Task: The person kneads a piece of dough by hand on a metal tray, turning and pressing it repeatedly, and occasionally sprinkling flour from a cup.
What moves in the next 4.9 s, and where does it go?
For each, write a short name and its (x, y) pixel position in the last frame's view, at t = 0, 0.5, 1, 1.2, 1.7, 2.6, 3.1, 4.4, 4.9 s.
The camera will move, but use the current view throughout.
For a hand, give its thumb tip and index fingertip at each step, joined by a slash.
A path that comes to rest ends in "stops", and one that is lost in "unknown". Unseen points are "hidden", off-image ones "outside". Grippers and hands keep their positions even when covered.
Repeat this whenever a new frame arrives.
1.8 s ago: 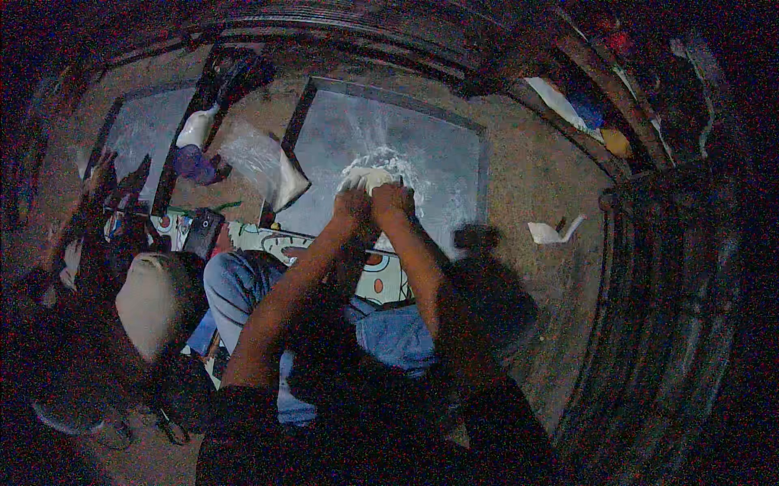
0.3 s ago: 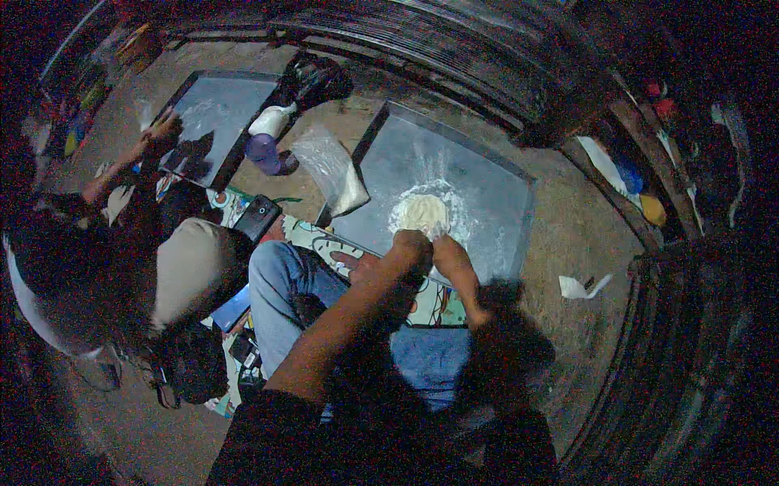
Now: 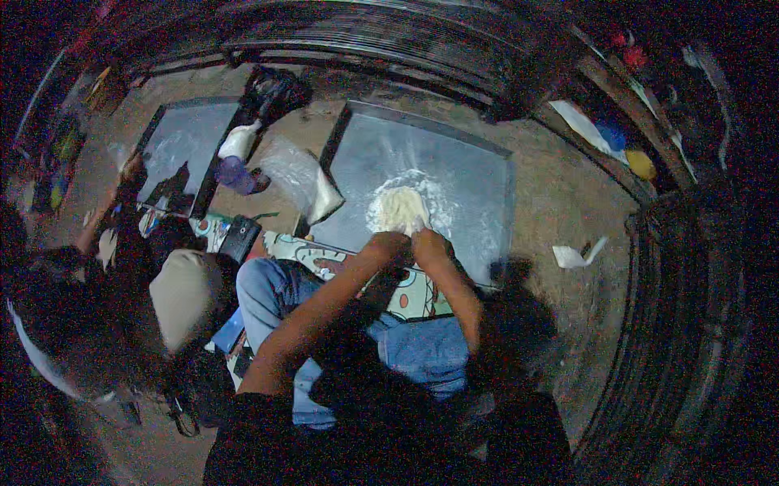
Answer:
pale dough: (400, 211) (400, 213) (403, 213) (399, 212) (396, 208) (395, 202) (396, 207) (405, 211) (423, 215)
left hand: (402, 259)/(398, 252) (397, 262)/(393, 253) (398, 260)/(396, 252) (397, 250)/(394, 243) (393, 251)/(399, 232) (381, 233)/(389, 225) (384, 233)/(383, 220) (390, 225)/(391, 223) (419, 204)/(418, 205)
right hand: (418, 248)/(422, 247) (414, 254)/(413, 249) (419, 248)/(420, 249) (407, 250)/(408, 250) (406, 247)/(406, 246) (410, 225)/(411, 223) (416, 232)/(414, 226) (416, 211)/(418, 206) (430, 221)/(430, 213)

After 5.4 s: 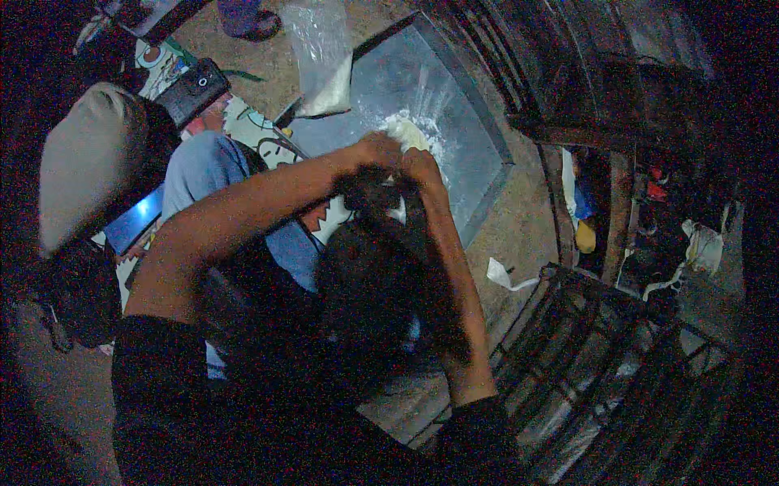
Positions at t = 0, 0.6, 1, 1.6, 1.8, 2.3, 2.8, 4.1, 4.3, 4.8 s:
pale dough: (408, 139) (402, 146) (395, 142) (398, 146) (394, 142) (398, 138) (406, 147) (384, 146) (393, 149) (385, 146)
left hand: (386, 169)/(386, 165) (377, 168)/(376, 161) (370, 180)/(371, 178) (370, 185)/(370, 178) (363, 178)/(362, 173) (382, 157)/(381, 154) (378, 169)/(375, 167) (360, 146)/(356, 141) (379, 135)/(368, 132) (365, 138)/(359, 129)
right hand: (401, 168)/(407, 162) (394, 185)/(397, 188) (391, 186)/(400, 180) (372, 186)/(381, 175) (392, 184)/(398, 175) (385, 186)/(390, 179) (443, 339)/(449, 315) (387, 187)/(386, 183) (401, 176)/(401, 168) (389, 180)/(396, 172)

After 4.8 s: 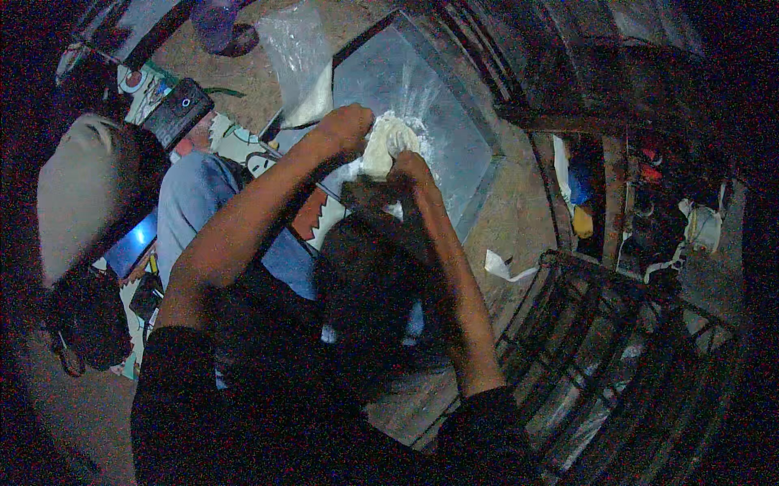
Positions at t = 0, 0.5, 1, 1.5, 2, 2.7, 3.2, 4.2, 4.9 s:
pale dough: (389, 146) (406, 152) (405, 158) (398, 153) (395, 155) (408, 158) (404, 174) (401, 167) (387, 160)
left hand: (369, 139)/(363, 130) (378, 162)/(382, 151) (375, 168)/(383, 148) (367, 171)/(377, 150) (362, 184)/(363, 170) (363, 177)/(391, 166) (404, 157)/(408, 145) (368, 189)/(374, 175) (339, 176)/(343, 169)
right hand: (395, 179)/(401, 171) (408, 188)/(412, 182) (405, 188)/(408, 180) (399, 195)/(399, 179) (424, 188)/(429, 169) (433, 185)/(444, 168) (400, 170)/(411, 153) (377, 181)/(382, 173) (375, 194)/(374, 190)

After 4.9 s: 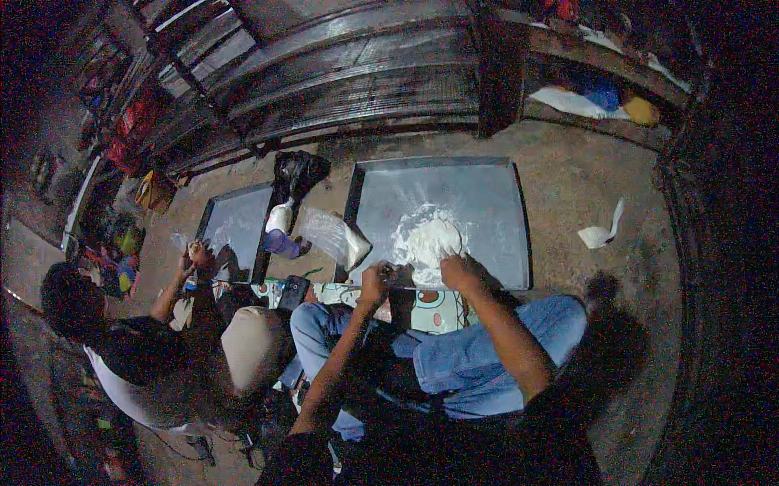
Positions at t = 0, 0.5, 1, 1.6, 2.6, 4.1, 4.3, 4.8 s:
pale dough: (435, 244) (441, 240) (453, 240) (438, 244) stops
purple plastic cup: (275, 242) (275, 242) (300, 236) (289, 248) (355, 230) (409, 231) stops
left hand: (398, 274)/(397, 268) (403, 266)/(397, 260) (321, 244)/(305, 248) (304, 253)/(279, 258) (372, 248)/(340, 230) (407, 248)/(391, 220) stops
right hand: (454, 273)/(454, 271) (469, 266)/(464, 253) (480, 259)/(476, 246) (459, 254)/(457, 245) (464, 234)/(474, 234) (457, 218)/(459, 213) stops

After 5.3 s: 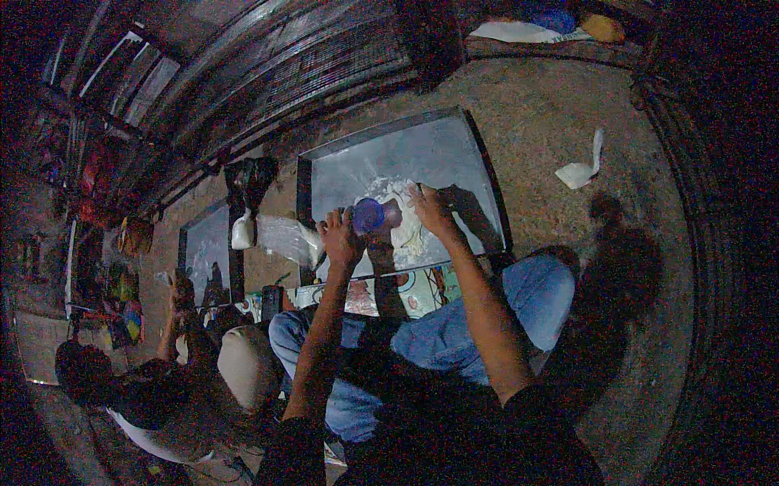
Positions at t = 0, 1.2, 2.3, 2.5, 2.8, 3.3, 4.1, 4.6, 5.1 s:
purple plastic cup: (366, 216) (325, 208) (251, 250) (251, 262) stops
left hand: (367, 234)/(348, 210) (332, 239)/(306, 232) (270, 253)/(257, 262) (273, 262)/(254, 269) (259, 276)/(246, 278) (358, 235)/(356, 230) (381, 228)/(375, 224) stops
right hand: (407, 192)/(414, 194) (416, 202)/(416, 197) (461, 188)/(461, 194) (439, 207)/(441, 201) (429, 215)/(432, 204) (430, 218)/(441, 214) (430, 224)/(441, 214) (422, 224)/(429, 215) (421, 218)/(428, 211)

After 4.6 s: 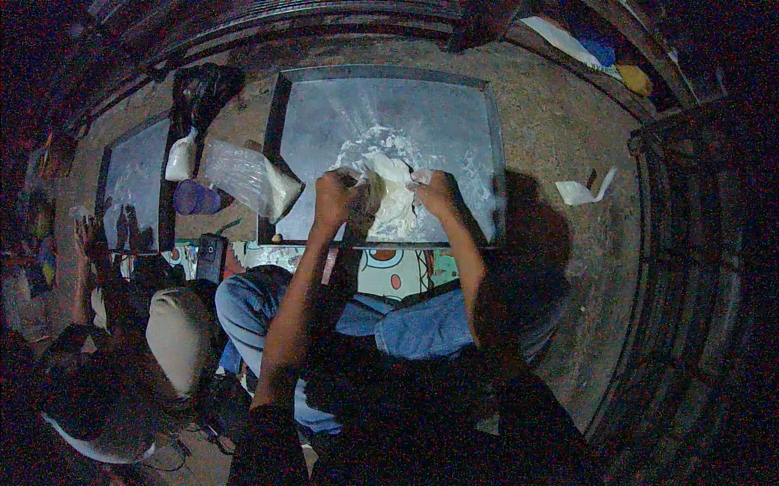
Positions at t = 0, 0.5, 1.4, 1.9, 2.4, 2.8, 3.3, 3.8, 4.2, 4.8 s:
left hand: (361, 185)/(354, 183) (365, 188)/(354, 182) (362, 186)/(363, 174) (369, 200)/(372, 178) (368, 204)/(376, 182) (367, 207)/(371, 190) (370, 202)/(370, 182) (382, 197)/(383, 176) (378, 192)/(372, 178) (381, 204)/(379, 180)
right hand: (409, 188)/(416, 179) (412, 183)/(418, 176) (416, 181)/(413, 166) (419, 180)/(412, 165) (423, 202)/(410, 178) (413, 198)/(411, 184) (413, 193)/(414, 179) (410, 194)/(405, 175) (400, 214)/(391, 171) (399, 191)/(396, 174)

